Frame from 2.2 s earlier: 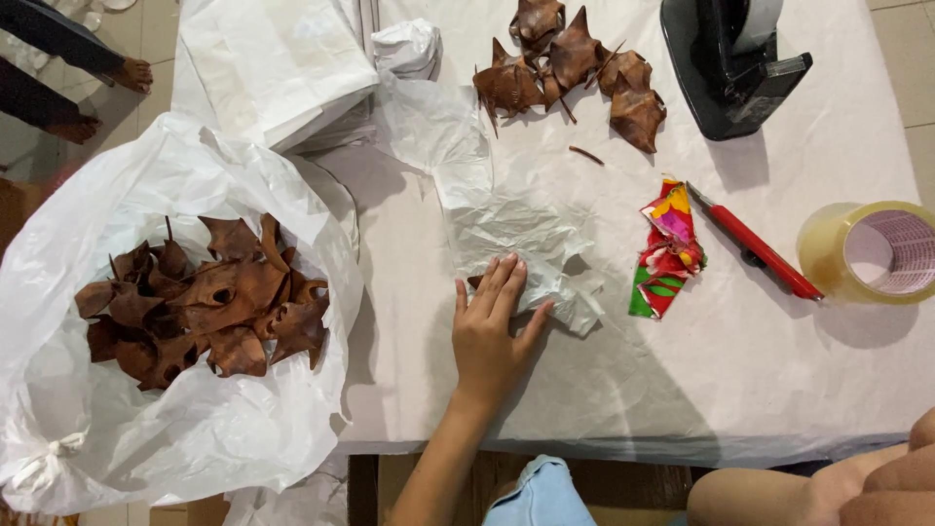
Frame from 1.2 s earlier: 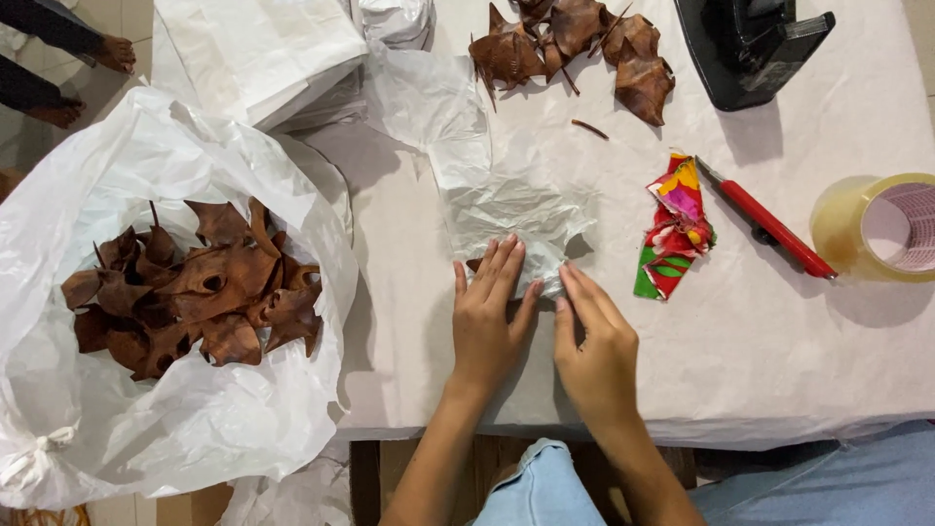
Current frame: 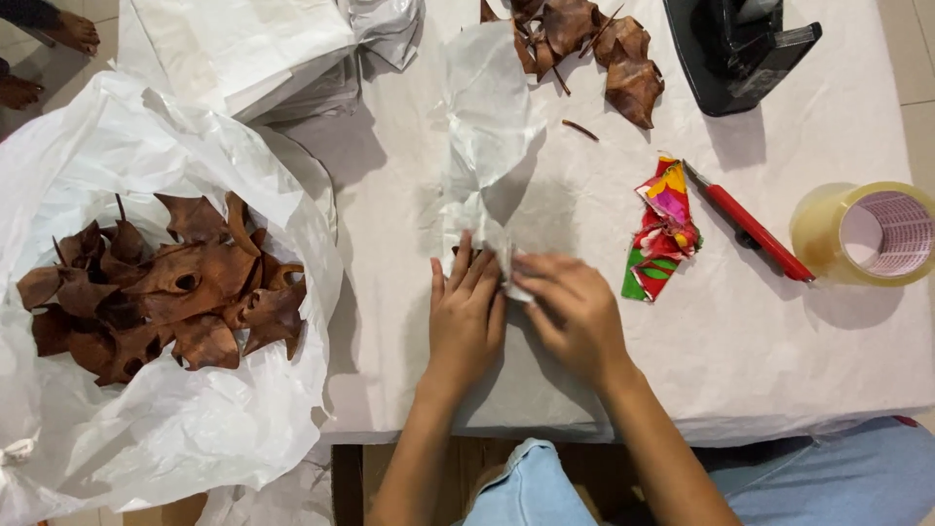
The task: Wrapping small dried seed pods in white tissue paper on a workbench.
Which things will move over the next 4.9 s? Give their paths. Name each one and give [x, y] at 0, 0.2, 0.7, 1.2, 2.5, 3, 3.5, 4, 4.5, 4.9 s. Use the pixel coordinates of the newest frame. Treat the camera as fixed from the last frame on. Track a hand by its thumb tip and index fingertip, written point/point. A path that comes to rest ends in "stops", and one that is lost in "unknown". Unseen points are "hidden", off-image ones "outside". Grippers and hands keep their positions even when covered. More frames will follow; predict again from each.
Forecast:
white tissue paper wrapping a seed pod: [485, 205] [486, 205] [487, 198] [476, 221] [462, 250] [498, 266] [492, 293] [500, 287] [503, 291] [489, 291]
left hand: [505, 290]/[506, 256] [493, 293]/[488, 250] [513, 268]/[507, 218] [469, 253]/[458, 225] [473, 315]/[441, 275] [483, 334]/[488, 294] [482, 343]/[460, 243] [497, 278]/[457, 227] [499, 273]/[475, 239] [473, 289]/[477, 279]
right hand: [518, 296]/[513, 278] [511, 312]/[503, 280] [514, 311]/[507, 285] [510, 315]/[502, 279] [489, 307]/[483, 268] [573, 253]/[580, 169] [522, 279]/[541, 223] [527, 292]/[533, 267] [555, 299]/[541, 287] [570, 330]/[529, 304]

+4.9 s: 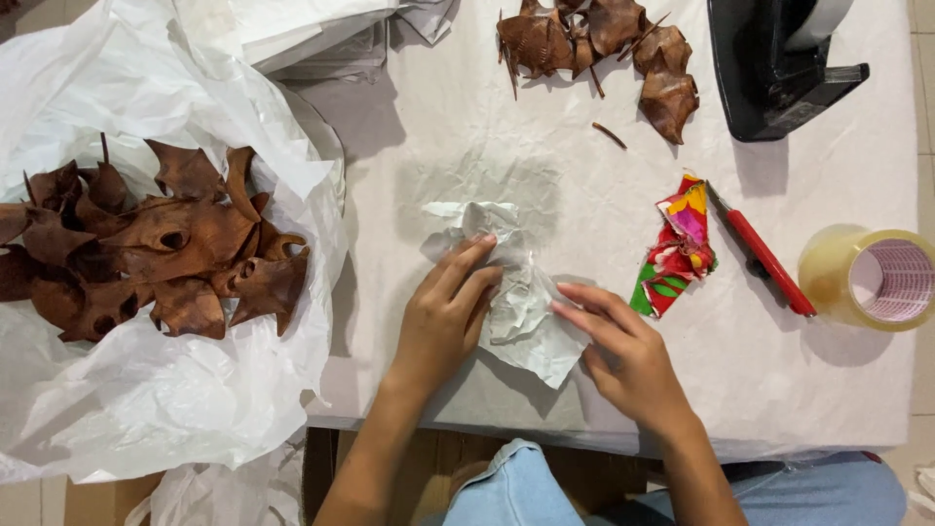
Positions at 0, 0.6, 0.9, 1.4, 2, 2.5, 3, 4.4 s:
white tissue paper wrapping a seed pod: [511, 289] [482, 248] [478, 246] [484, 247] [476, 242] [478, 251] [518, 222] [502, 296]
left hand: [495, 285]/[501, 275] [483, 269]/[480, 273] [455, 259]/[456, 267] [460, 268]/[467, 228] [461, 272]/[463, 232] [453, 273]/[461, 237] [532, 314]/[484, 258] [503, 296]/[508, 274]
right hand: [588, 338]/[553, 308] [495, 219]/[507, 225] [498, 215]/[513, 223] [520, 216]/[528, 219] [489, 254]/[508, 222] [481, 260]/[507, 229] [532, 251]/[559, 227] [510, 305]/[491, 264]

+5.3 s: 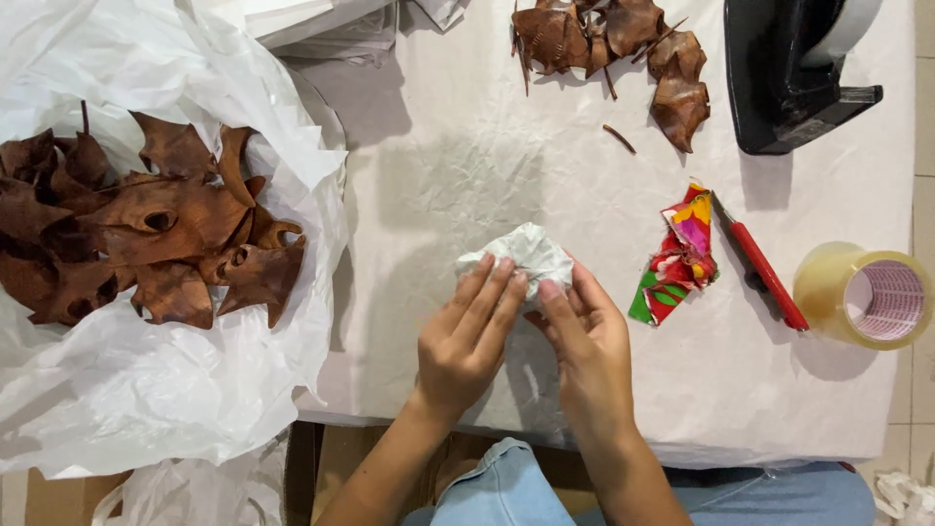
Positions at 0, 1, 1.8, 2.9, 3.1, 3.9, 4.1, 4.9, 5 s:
white tissue paper wrapping a seed pod: [520, 259] [515, 261] [504, 284] [494, 281] [497, 281] [526, 276] stops
left hand: [507, 299]/[524, 277] [519, 294]/[509, 266] [515, 309]/[493, 269] [504, 289]/[502, 247] [502, 281]/[497, 242] [509, 273]/[509, 247] stops
right hand: [546, 285]/[548, 246] [561, 279]/[585, 228] [518, 294]/[530, 276] [508, 292]/[502, 283] [504, 294]/[497, 286] [932, 39]/[920, 46] [873, 38]/[903, 21] [863, 110]/[884, 125] [854, 112]/[870, 125]

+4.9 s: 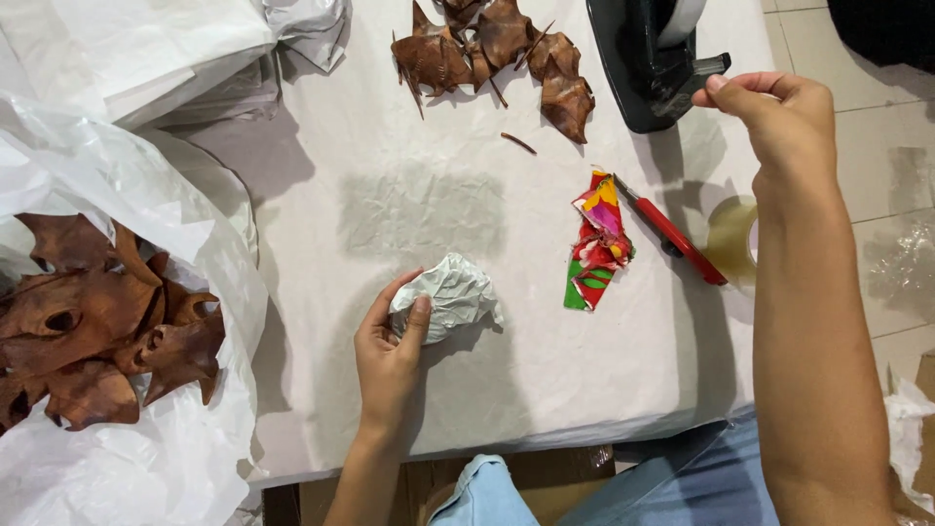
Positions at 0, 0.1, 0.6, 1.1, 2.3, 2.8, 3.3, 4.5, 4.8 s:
white tissue paper wrapping a seed pod: [449, 295] [448, 296] [449, 298] [445, 295] [428, 287] stops
strip of clear tape: [684, 96] [682, 97] [679, 100] [685, 98] [422, 297] [427, 295] [431, 306] [425, 289] [426, 288]
left hand: [427, 298]/[425, 271] [426, 298]/[425, 273] [429, 300]/[429, 274] [423, 298]/[422, 273] [406, 301]/[394, 279] stops
right hand: [707, 81]/[727, 92] [701, 85]/[717, 93] [700, 82]/[712, 88] [710, 91]/[717, 90] [414, 307]/[420, 288] [427, 296]/[429, 290] [434, 314]/[434, 308] [423, 300]/[427, 287] [422, 300]/[428, 282]

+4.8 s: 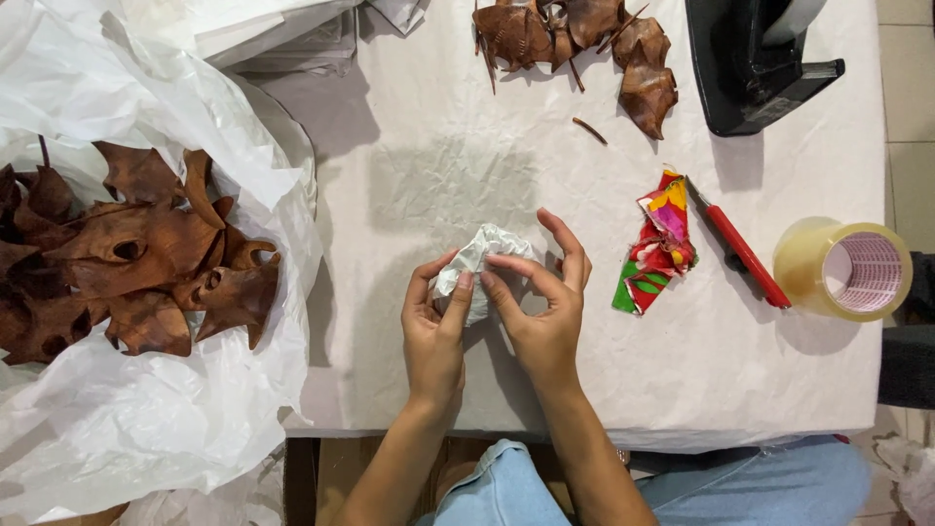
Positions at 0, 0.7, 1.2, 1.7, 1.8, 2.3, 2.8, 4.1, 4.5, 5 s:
left hand: [465, 276]/[451, 252] [469, 276]/[457, 250] [472, 278]/[460, 252] [461, 276]/[450, 255] [460, 275]/[447, 254] [459, 277]/[448, 254] [460, 285]/[451, 263] [491, 319]/[507, 288] [495, 308]/[461, 237] [503, 286]/[499, 261]
right hand: [479, 275]/[488, 259] [482, 275]/[481, 268] [478, 289]/[486, 253] [546, 271]/[573, 244] [552, 271]/[559, 261] [525, 276]/[529, 257] [543, 297]/[519, 276] [533, 285]/[552, 246] [540, 287]/[556, 243] [533, 275]/[547, 236]

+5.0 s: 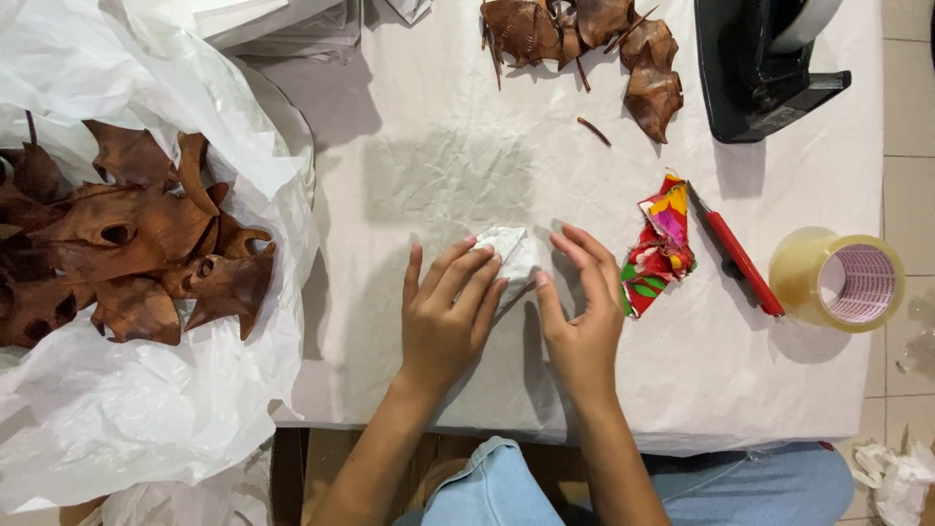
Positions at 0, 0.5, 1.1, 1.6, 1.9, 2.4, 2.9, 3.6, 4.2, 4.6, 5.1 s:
strip of clear tape: hidden hidden hidden [818, 56] [850, 48] [806, 100] [805, 97] [549, 261] [493, 248] [492, 256] hidden
left hand: [507, 284]/[503, 259] [503, 283]/[494, 264] [501, 294]/[491, 269] [502, 291]/[493, 271] [501, 291]/[491, 272] [502, 291]/[492, 273] [501, 291]/[491, 272] [505, 298]/[489, 268] [505, 297]/[479, 268] [505, 299]/[488, 267] [506, 296]/[489, 270]
right hand: [538, 274]/[553, 236] [561, 283]/[569, 249] [896, 96]/[906, 78] [845, 53]/[891, 25] [873, 57]/[928, 32] [816, 101]/[855, 101] [820, 94]/[882, 94] [558, 269]/[564, 255] [509, 243]/[484, 243] [491, 267]/[489, 245] [516, 233]/[565, 166]

